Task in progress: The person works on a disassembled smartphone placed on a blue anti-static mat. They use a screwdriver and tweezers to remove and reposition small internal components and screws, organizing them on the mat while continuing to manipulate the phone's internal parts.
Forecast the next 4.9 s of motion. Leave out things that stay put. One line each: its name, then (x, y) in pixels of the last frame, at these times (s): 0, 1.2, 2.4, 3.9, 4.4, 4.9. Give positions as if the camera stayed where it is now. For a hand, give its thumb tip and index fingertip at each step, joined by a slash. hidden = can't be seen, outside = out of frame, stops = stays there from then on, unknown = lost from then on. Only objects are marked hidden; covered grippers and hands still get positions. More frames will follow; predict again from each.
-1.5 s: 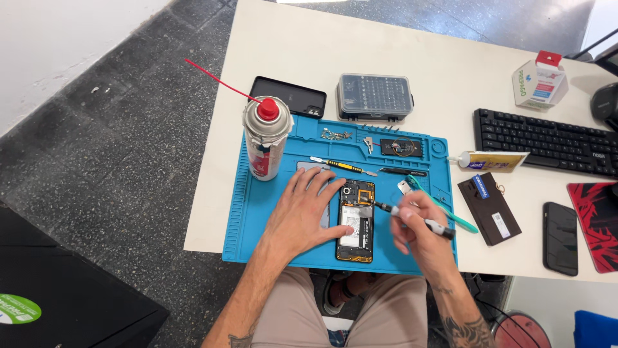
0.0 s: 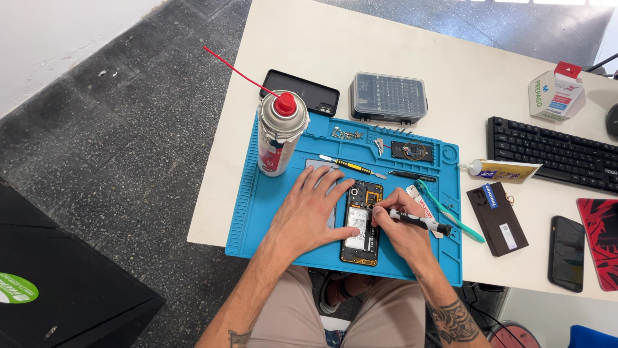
black and silver precision screwdriver: (411, 220) (416, 220) (427, 212) stops
right hand: (375, 208)/(375, 207) (380, 208)/(381, 207) (390, 200)/(390, 201) (392, 204)/(391, 210) stops

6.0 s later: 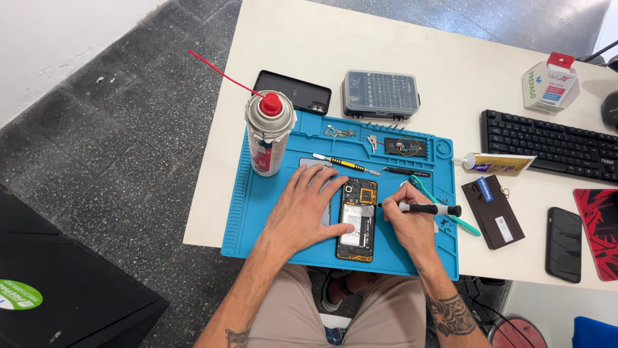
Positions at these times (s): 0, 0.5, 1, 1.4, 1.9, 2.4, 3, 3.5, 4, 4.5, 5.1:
black and silver precision screwdriver: (417, 208) (422, 210) (419, 205) (420, 206) (422, 205) (432, 204) (438, 210) (442, 216) (437, 212) (414, 209) (416, 184)
left hand: (351, 229)/(347, 180) (330, 195)/(343, 180) (371, 163)/(375, 162) (364, 148)/(362, 148) (367, 146)/(364, 150) (377, 201)/(375, 197) (387, 184)/(380, 186) (450, 141)/(443, 138) (463, 136)/(452, 139) (371, 146)/(370, 150) (368, 159)/(368, 136)
right hand: (386, 200)/(387, 207) (386, 200)/(383, 199) (383, 190)/(387, 208) (385, 190)/(389, 210) (387, 189)/(389, 209) (397, 187)/(401, 203) (402, 187)/(402, 202) (411, 189)/(410, 205) (404, 185)/(403, 191) (387, 191)/(387, 183) (381, 183)/(381, 187)

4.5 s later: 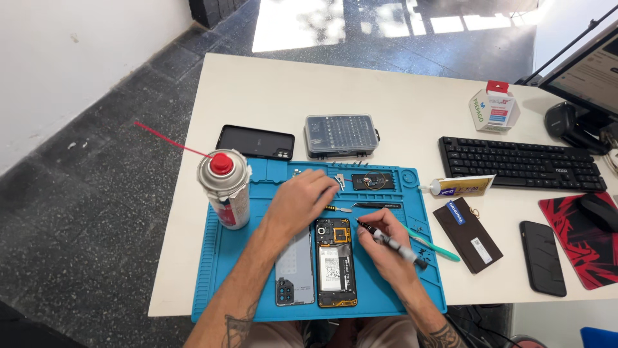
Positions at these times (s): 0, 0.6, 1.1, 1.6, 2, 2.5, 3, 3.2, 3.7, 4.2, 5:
black and silver precision screwdriver: (390, 243) (388, 217) (385, 216) (385, 216) (386, 216) (378, 215) (362, 203) (367, 201) (354, 211) (359, 214) (361, 213)
left hand: (337, 186)/(338, 189) (337, 198)/(335, 176) (341, 214)/(336, 178) (342, 215)/(336, 177) (342, 216)/(336, 177) (342, 216)/(336, 178) (351, 194)/(358, 182) (362, 213)/(367, 201) (351, 219)/(349, 211) (339, 222)/(345, 218) (340, 223)/(342, 220)
right hand: (361, 228)/(360, 219) (354, 220)/(355, 224) (351, 217)/(351, 224) (352, 217)/(352, 223) (354, 218)/(354, 225) (352, 219)/(356, 226) (344, 223)/(348, 220) (352, 225)/(360, 223) (356, 192)/(382, 207) (365, 205)/(372, 200) (368, 222)/(361, 210)

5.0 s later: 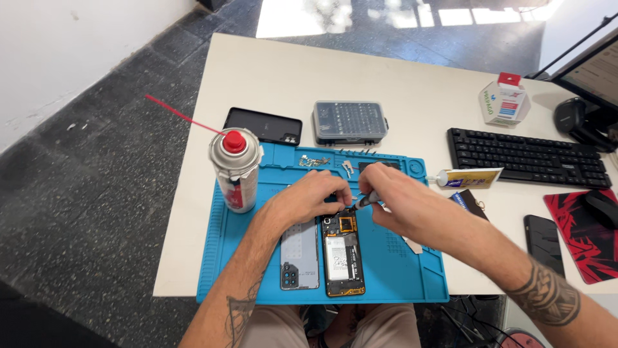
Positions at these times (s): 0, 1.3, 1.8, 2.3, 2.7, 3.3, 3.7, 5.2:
black and silver precision screwdriver: (368, 199) (398, 214) (393, 215) (397, 216) (526, 188) (450, 227) (393, 224) (393, 216)
right hand: (374, 208)/(367, 196) (365, 213)/(365, 209) (359, 218)/(358, 215) (363, 211)/(362, 208) (528, 173)/(523, 174) (420, 206)/(420, 189) (362, 207)/(362, 200) (362, 216)/(361, 214)

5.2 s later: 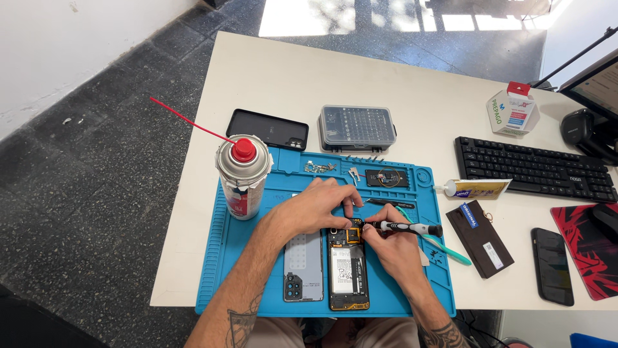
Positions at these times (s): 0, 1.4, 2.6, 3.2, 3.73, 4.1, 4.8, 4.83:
black and silver precision screwdriver: (401, 227) (403, 225) (412, 286) stops
black tweezers: (391, 203) (391, 203) (384, 202) (371, 221) (374, 225) (369, 227) (377, 228) (377, 228)
left hand: (350, 228)/(358, 209) (350, 228)/(357, 209) (349, 224)/(349, 220) stops
right hand: (368, 226)/(367, 223) (370, 225)/(370, 222) (383, 212)/(386, 207) (370, 227)/(365, 220) (363, 224)/(366, 232) stops

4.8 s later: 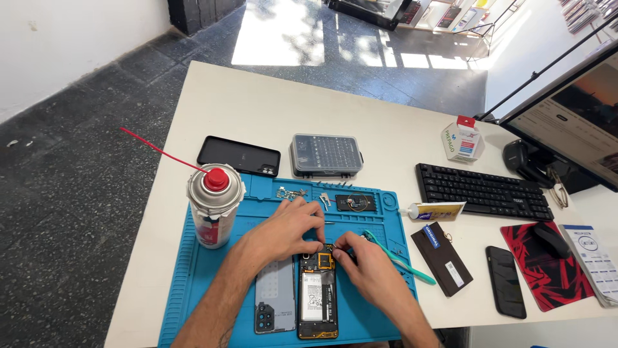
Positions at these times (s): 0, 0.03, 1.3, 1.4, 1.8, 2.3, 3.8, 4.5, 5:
black and silver precision screwdriver: (381, 306) (381, 306) (381, 306) (381, 306) (381, 306) (381, 306) (381, 306) (376, 279) (372, 262)
black tweezers: (348, 251) (347, 251) (340, 245) (336, 245) (335, 249) (334, 244) (334, 248) (350, 268) (351, 270)
left hand: (321, 248)/(317, 246) (321, 248)/(318, 246) (323, 248)/(315, 243) (324, 248)/(315, 243) (322, 247)/(314, 242) (322, 246)/(314, 242) (322, 247)/(316, 244) (321, 246)/(317, 245) (337, 253)/(329, 246)
right hand: (335, 250)/(337, 256) (336, 250)/(337, 256) (340, 246)/(341, 255) (339, 247)/(341, 255) (338, 254)/(334, 253) (342, 247)/(340, 252) (332, 252)/(333, 251) (352, 246)/(360, 247) (371, 281)/(374, 285)

